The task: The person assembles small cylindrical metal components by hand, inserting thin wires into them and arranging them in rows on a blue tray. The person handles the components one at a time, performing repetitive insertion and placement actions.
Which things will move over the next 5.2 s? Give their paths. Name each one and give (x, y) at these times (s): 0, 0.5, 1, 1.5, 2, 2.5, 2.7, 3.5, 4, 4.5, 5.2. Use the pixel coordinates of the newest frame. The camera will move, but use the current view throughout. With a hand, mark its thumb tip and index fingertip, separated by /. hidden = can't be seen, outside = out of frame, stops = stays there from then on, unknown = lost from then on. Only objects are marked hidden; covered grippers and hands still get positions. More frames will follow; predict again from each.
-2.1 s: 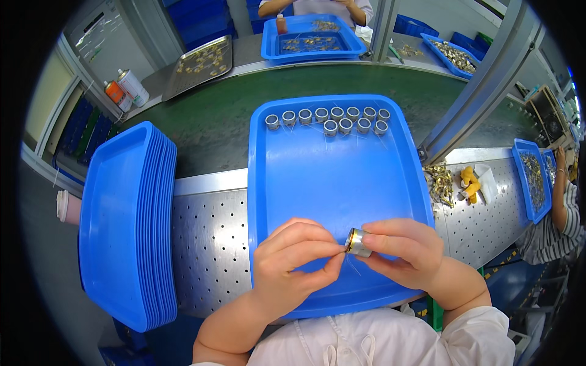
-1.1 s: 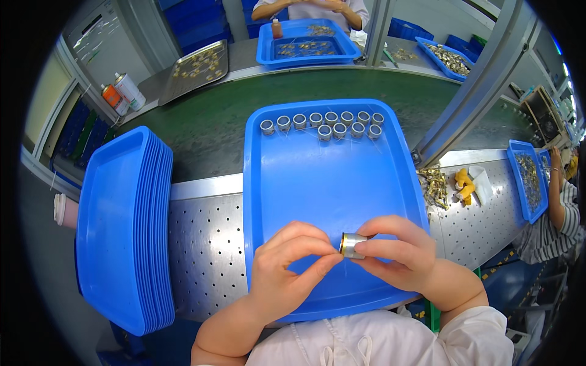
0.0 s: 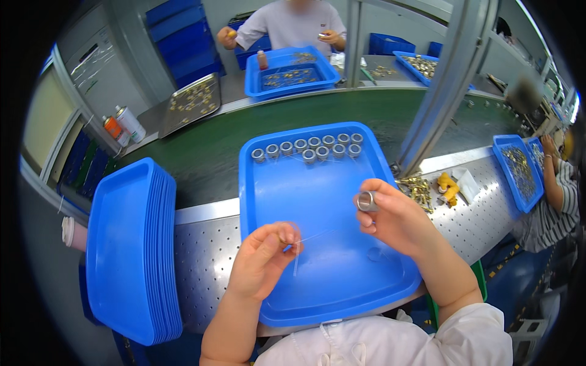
silver metal cylinder: (367, 201) (366, 217) (406, 226) (433, 231) (423, 244) (462, 250) (457, 261) (446, 279) hidden hidden hidden
thin wire coil ring: (290, 240) (287, 243) (283, 238) (357, 258) (351, 281) stops
silver metal cylinder with brass band: (309, 156) (309, 156) (309, 156) (309, 156) (309, 156) (309, 156) (309, 156) (309, 156) (309, 156) (290, 184) (316, 249)
left hand: (272, 233)/(284, 241) (263, 230)/(272, 233) (273, 230)/(280, 234) (351, 271)/(353, 267) (322, 300)/(320, 287) (311, 331)/(314, 318) (312, 334)/(315, 320) (305, 336)/(305, 322) (303, 317)/(310, 309) (268, 241)/(269, 246) (311, 263)/(315, 252)
right hand: (379, 195)/(365, 189) (352, 226)/(348, 217) (402, 216)/(399, 205) (420, 225)/(422, 222) (403, 252)/(406, 240) (446, 247)/(450, 238) (496, 249)/(496, 249) (457, 272)/(462, 268) (391, 207)/(388, 197) (298, 185)/(298, 178) (329, 260)/(328, 247)

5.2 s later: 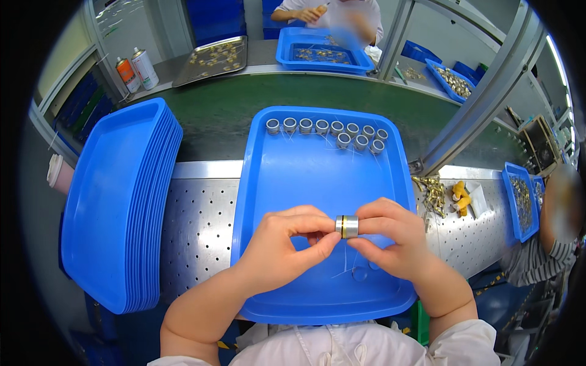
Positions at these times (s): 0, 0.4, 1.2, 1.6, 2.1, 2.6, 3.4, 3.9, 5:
silver metal cylinder with brass band: (347, 226) (346, 239) (346, 241) (346, 236) stops
left hand: (331, 242)/(339, 232) (333, 249)/(331, 241) (330, 250)/(331, 240) (330, 246)/(329, 238) (330, 245)/(330, 238) (332, 241)/(334, 229) (331, 242)/(329, 234) (332, 240)/(336, 228) (332, 242)/(333, 233)
right hand: (350, 244)/(355, 228) (349, 260)/(352, 246) (349, 261)/(352, 246) (359, 259)/(353, 241) (354, 259)/(353, 242) (359, 254)/(355, 235) (350, 254)/(351, 238) (362, 252)/(354, 233) (347, 254)/(352, 240)

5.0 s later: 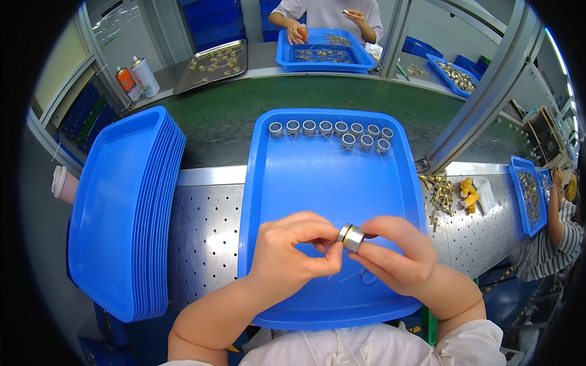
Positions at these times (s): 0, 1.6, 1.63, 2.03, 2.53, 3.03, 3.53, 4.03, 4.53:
right hand: (354, 258)/(358, 244) (364, 259)/(360, 244) (364, 259)/(360, 243) (365, 261)/(362, 245) (366, 259)/(364, 247) (362, 261)/(358, 241) (355, 260)/(358, 243) (362, 260)/(358, 245) (361, 260)/(359, 246)

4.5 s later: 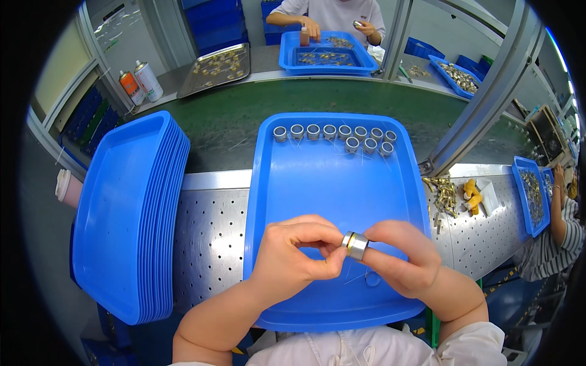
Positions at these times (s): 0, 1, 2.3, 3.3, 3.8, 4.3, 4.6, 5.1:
left hand: (344, 254)/(343, 245) (342, 251)/(342, 243) (340, 249)/(341, 242) (340, 252)/(342, 245) (342, 252)/(342, 244) (341, 253)/(340, 244) (346, 250)/(348, 238) (352, 261)/(353, 228)

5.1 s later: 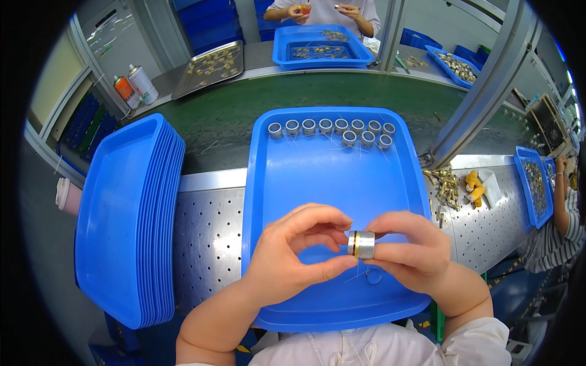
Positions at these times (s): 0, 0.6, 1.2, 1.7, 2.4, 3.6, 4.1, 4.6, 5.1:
silver metal cylinder with brass band: (361, 244) (361, 253) (363, 260) (360, 248) (362, 254) (361, 260) (360, 258) (366, 244) (360, 252)
left hand: (349, 260)/(350, 226) (353, 278)/(357, 238) (352, 278)/(354, 247) (348, 263)/(351, 238) (353, 277)/(355, 233) (351, 272)/(355, 246) (350, 274)/(352, 245) (342, 261)/(347, 245) (342, 262)/(345, 249)
right hand: (366, 261)/(368, 249) (365, 270)/(367, 255) (364, 274)/(367, 262) (365, 264)/(366, 247) (371, 266)/(370, 255) (362, 276)/(364, 260) (364, 271)/(364, 256) (365, 263)/(374, 247) (358, 269)/(364, 256)

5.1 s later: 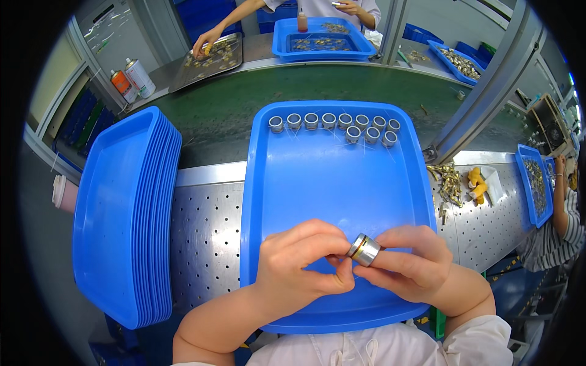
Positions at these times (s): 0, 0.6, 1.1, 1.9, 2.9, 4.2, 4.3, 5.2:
silver metal cylinder with brass band: (363, 250) (361, 247) (361, 241) (360, 238) (357, 244) (360, 239) stops
left hand: (344, 259)/(348, 247) (340, 256)/(346, 244) (343, 252)/(345, 241) (342, 251)/(344, 241) (340, 253)/(342, 244) (338, 250)/(345, 238) stops
right hand: (361, 267)/(368, 254) (359, 265)/(365, 252) (360, 260)/(363, 244) (362, 255)/(365, 243) (358, 265)/(360, 247) (360, 258)/(363, 241) stops

